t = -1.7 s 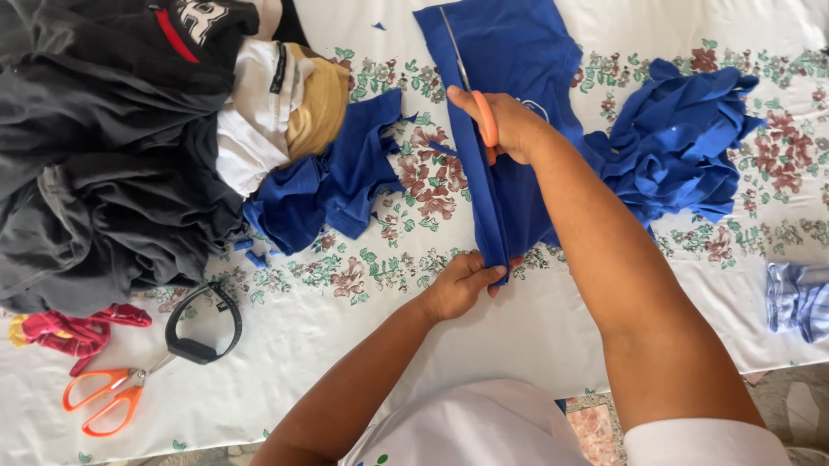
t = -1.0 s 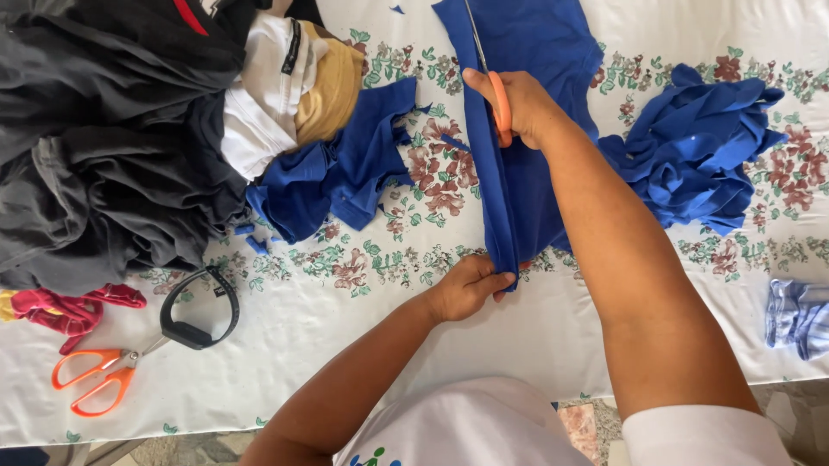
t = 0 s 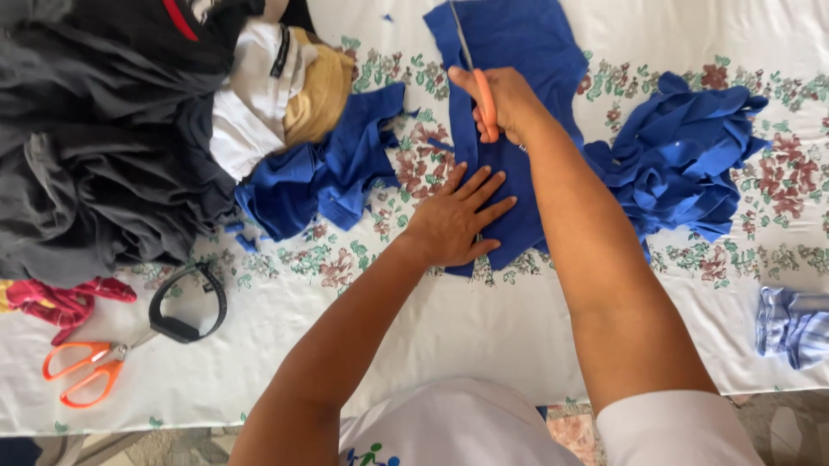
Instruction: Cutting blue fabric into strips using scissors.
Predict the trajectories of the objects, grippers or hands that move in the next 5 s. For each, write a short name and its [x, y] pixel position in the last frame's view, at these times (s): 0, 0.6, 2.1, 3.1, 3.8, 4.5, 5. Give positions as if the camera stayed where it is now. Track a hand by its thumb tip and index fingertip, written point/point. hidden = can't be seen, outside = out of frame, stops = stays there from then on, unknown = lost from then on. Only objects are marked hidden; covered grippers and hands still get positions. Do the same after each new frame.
orange-handled scissors: [475, 75] [473, 71] [561, 137] [576, 133] [575, 138] [562, 188] [549, 199]
blue fabric panel with white logo: [521, 114] [521, 114] [521, 114] [523, 102] [519, 110] [533, 78] [531, 81]
long blue fabric strip: [464, 142] [464, 142] [401, 142] [413, 141] stops
left hand: [498, 248]/[512, 201] [499, 244]/[514, 196] [501, 169]/[494, 120] [492, 170]/[466, 163] [508, 203]/[506, 172] [521, 96]/[520, 66] [491, 88]/[491, 54]
right hand: [455, 69]/[463, 101] [448, 68]/[470, 99] [543, 142]/[548, 141] [548, 157]/[578, 145] [546, 155]/[575, 143] [558, 193]/[531, 192] [539, 210]/[519, 211]

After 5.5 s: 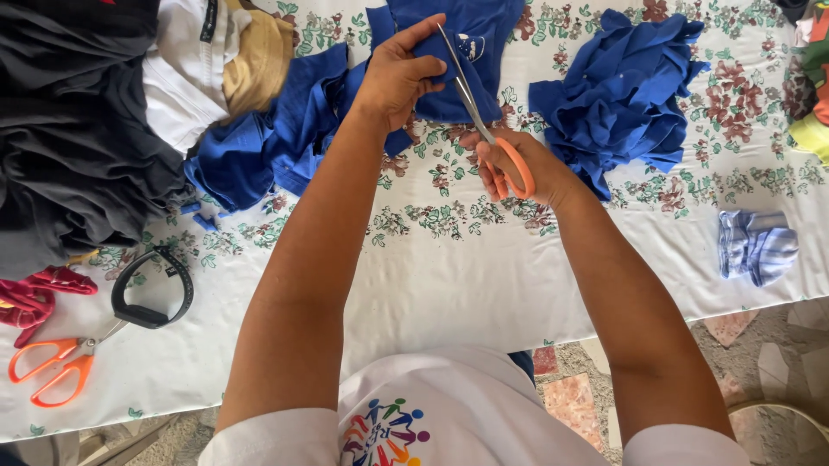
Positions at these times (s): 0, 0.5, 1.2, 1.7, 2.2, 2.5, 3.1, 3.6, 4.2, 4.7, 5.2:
orange-handled scissors: [488, 136] [490, 144] [486, 151] [483, 146] [479, 152] [477, 158] [475, 161] [474, 162] [488, 160] [509, 168] [536, 166]
blue fabric panel with white logo: [464, 41] [462, 43] [458, 44] [459, 46] [458, 47] [456, 49] stops
left hand: [443, 66]/[442, 19] [447, 72]/[440, 15] [445, 82]/[426, 13] [453, 101]/[432, 18] [442, 85]/[435, 46] [440, 99]/[409, 33] [435, 119]/[399, 37] [432, 118]/[400, 42] [425, 115]/[391, 39] [425, 112]/[399, 81] [414, 113]/[407, 99]
right hand: [479, 144]/[462, 148] [480, 152]/[470, 164] [473, 161]/[470, 175] [469, 154]/[466, 168] [463, 161]/[466, 173] [465, 171]/[470, 185] [461, 178]/[466, 186] [461, 182]/[460, 181] [487, 184]/[487, 186] [506, 195]/[505, 196] [536, 200]/[530, 190]

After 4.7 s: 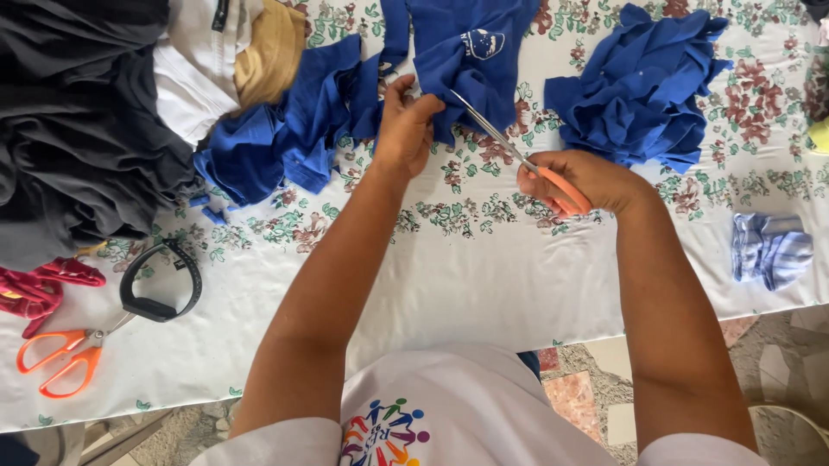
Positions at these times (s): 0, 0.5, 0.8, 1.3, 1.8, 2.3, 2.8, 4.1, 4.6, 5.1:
orange-handled scissors: [527, 163] [554, 163] [550, 113] [578, 81] [493, 28] outside [507, 54] [521, 194] [508, 185] [516, 194]
blue fabric panel with white logo: [475, 41] [474, 41] [471, 41] [490, 60] [489, 40] [486, 26] [490, 28] [485, 39] stops
left hand: [444, 102]/[418, 69] [432, 103]/[425, 88] [435, 92]/[434, 100] [469, 125]/[461, 120] [476, 146]/[471, 125] [468, 145]/[462, 123] [475, 120]/[460, 132] [460, 121]/[466, 123] [466, 135]/[456, 125] [452, 130]/[454, 129]
right hand: [523, 190]/[521, 192] [553, 197]/[547, 187] [518, 121]/[546, 107] [577, 109]/[588, 83] [500, 57]/outside [492, 17]/[505, 9] [494, 72]/[499, 60] [529, 192]/[511, 214] [515, 183]/[499, 207] [524, 188]/[507, 215]

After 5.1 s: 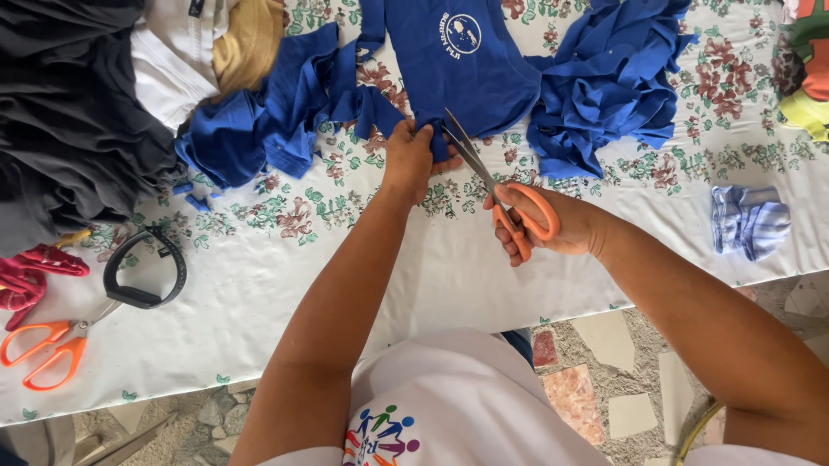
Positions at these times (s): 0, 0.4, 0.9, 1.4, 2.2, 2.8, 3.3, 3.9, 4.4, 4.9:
orange-handled scissors: [494, 189] [474, 166] [473, 166] [476, 170] [472, 173] [470, 168] [472, 165] [470, 156] [464, 147] [457, 112]
left hand: [429, 126]/[432, 125] [443, 140]/[435, 133] [445, 148]/[434, 128] [448, 154]/[438, 118] [453, 196]/[464, 167] [450, 196]/[462, 166] [443, 184]/[461, 153] [447, 188]/[462, 158] stops
right hand: [501, 183]/[486, 210] [476, 166]/[461, 189] [475, 166]/[458, 193] [470, 178]/[477, 196] [464, 183]/[468, 202] [458, 172]/[467, 196] [461, 170]/[472, 182] [456, 159]/[465, 183] [449, 149]/[470, 162] [443, 112]/[459, 140]

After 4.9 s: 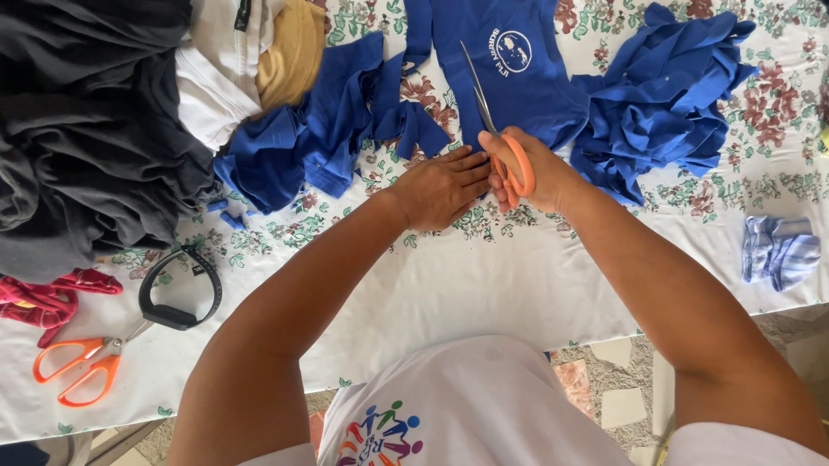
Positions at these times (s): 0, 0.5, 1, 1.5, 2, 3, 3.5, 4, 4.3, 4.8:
orange-handled scissors: [495, 133] [498, 146] [492, 126] [487, 114] [480, 106] [476, 84] [471, 76] [462, 67] [459, 57] [453, 41]
blue fabric panel with white logo: [505, 48] [501, 51] [501, 51] [501, 51] [501, 51] [500, 65] [495, 68] [487, 75] stops
long blue fabric strip: hidden hidden hidden hidden hidden [455, 81] [447, 80] [435, 78] stops
left hand: [477, 207]/[493, 181] [458, 196]/[486, 175] [468, 173]/[484, 143] [471, 176]/[483, 146] [476, 170]/[481, 151] [474, 184]/[490, 169] [476, 191]/[488, 173] [474, 194]/[485, 173] stops
right hand: [481, 133]/[494, 160] [491, 141]/[501, 169] [478, 128]/[491, 150] [475, 112]/[484, 140] [466, 101]/[476, 134] [461, 79]/[468, 116] [456, 76]/[465, 110] [447, 66]/[458, 103] [444, 54]/[456, 94] [437, 36]/[447, 81]

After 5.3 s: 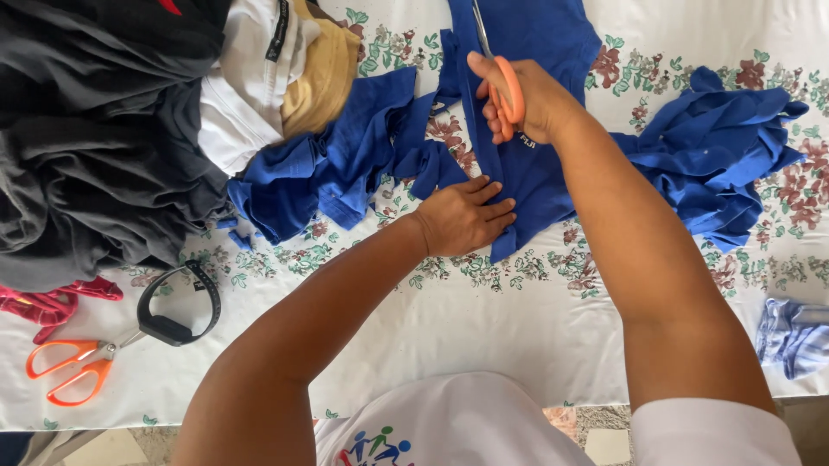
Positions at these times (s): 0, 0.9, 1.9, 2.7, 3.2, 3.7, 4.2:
orange-handled scissors: [492, 60] [483, 48] [563, 151] [559, 162] [632, 145] [635, 130] [653, 125]
long blue fabric strip: [479, 127] [479, 127] [424, 83] [385, 61] stops
left hand: [491, 234]/[510, 214] [491, 234]/[509, 215] [400, 141]/[395, 136] [489, 151]/[491, 120] [490, 147]/[477, 105] [536, 178]/[511, 170] [519, 144]/[500, 105]
right hand: [474, 56]/[480, 99] [465, 39]/[476, 87] [548, 152]/[541, 167] [541, 169]/[540, 156] [600, 156]/[636, 142] [594, 141]/[627, 125] [610, 136]/[641, 109]

